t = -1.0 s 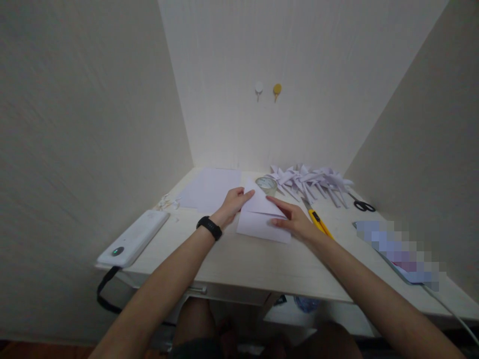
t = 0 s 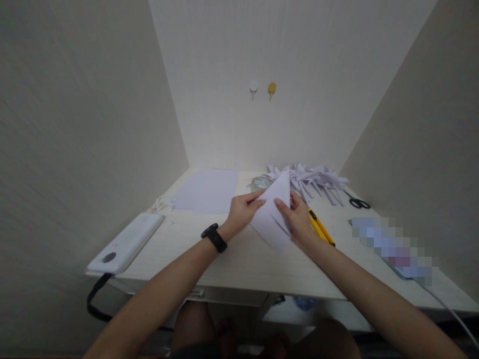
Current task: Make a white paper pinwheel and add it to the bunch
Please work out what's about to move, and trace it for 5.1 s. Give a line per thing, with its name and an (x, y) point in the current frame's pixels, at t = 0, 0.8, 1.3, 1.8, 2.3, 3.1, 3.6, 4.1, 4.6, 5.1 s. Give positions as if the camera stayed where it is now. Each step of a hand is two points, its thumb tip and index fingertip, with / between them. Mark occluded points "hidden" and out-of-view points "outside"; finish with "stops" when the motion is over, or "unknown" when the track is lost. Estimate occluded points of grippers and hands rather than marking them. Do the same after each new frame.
white paper sheet: (273, 213) (273, 214) (271, 209) (261, 191) (264, 193) (271, 190) (275, 197) (275, 189) (273, 190) (276, 194)
left hand: (265, 201)/(267, 191) (267, 200)/(267, 192) (262, 195)/(263, 189) (248, 185)/(248, 180) (252, 188)/(252, 182) (255, 192)/(260, 184) (270, 180)/(270, 172) (273, 163)/(273, 156) (270, 172)/(271, 165) (272, 172)/(271, 165)
right hand: (276, 200)/(280, 190) (273, 204)/(278, 193) (274, 186)/(277, 182) (258, 161)/(262, 166) (259, 164)/(262, 167) (272, 153)/(277, 158) (272, 154)/(278, 159) (277, 148)/(283, 152) stops

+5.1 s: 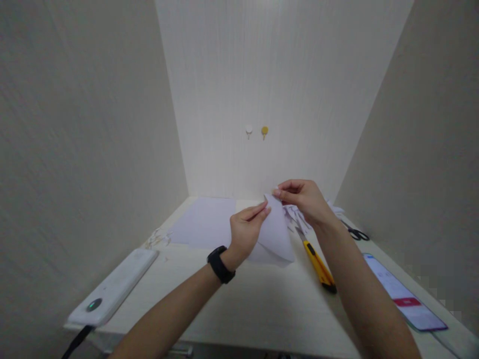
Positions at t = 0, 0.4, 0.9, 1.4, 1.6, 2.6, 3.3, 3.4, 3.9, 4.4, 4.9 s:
white paper sheet: (274, 232) (275, 237) (276, 241) (274, 236) (274, 237) (276, 241) (275, 245) (274, 247) (272, 242) (271, 244) (271, 255)
left hand: (269, 209)/(268, 202) (270, 211)/(268, 203) (269, 211)/(269, 203) (268, 211)/(269, 204) (268, 211)/(269, 204) (269, 212)/(271, 204) (267, 213)/(269, 206) (268, 213)/(269, 206) (264, 210)/(264, 204) (263, 209)/(262, 204) (262, 217)/(261, 212)
right hand: (272, 192)/(276, 193) (271, 191)/(275, 192) (271, 189)/(275, 191) (269, 196)/(274, 199) (269, 193)/(274, 196) (273, 188)/(276, 191) (274, 187)/(275, 190) (271, 191)/(273, 193) (266, 198)/(272, 204) (264, 201)/(269, 206) (264, 216)/(271, 224)

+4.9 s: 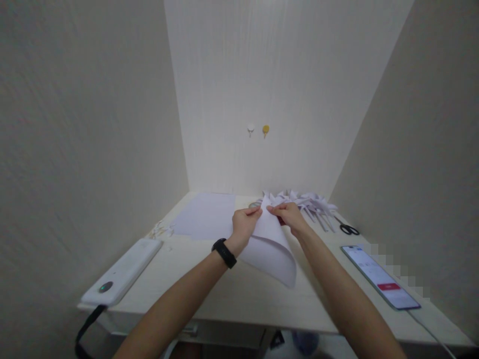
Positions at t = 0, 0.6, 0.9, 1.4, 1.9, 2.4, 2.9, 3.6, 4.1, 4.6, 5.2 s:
white paper sheet: (269, 244) (263, 241) (260, 239) (256, 235) (257, 248) (253, 248) (251, 242) (249, 239) (243, 237) (235, 235) (258, 237)
left hand: (262, 210)/(261, 206) (255, 211)/(254, 207) (253, 210)/(252, 206) (250, 208)/(249, 205) (252, 208)/(248, 213) (252, 209)/(249, 213) (249, 207)/(245, 212) (250, 210)/(244, 215) (242, 207)/(238, 212) (237, 206)/(233, 210) (249, 208)/(246, 212)
right hand: (264, 209)/(270, 217) (261, 217)/(268, 223) (260, 217)/(268, 225) (259, 219)/(265, 226) (254, 227)/(266, 233) (253, 231)/(262, 237) (258, 230)/(260, 231) (258, 229)/(261, 231) (256, 232)/(262, 236) (259, 239)/(258, 242) (264, 225)/(263, 226)

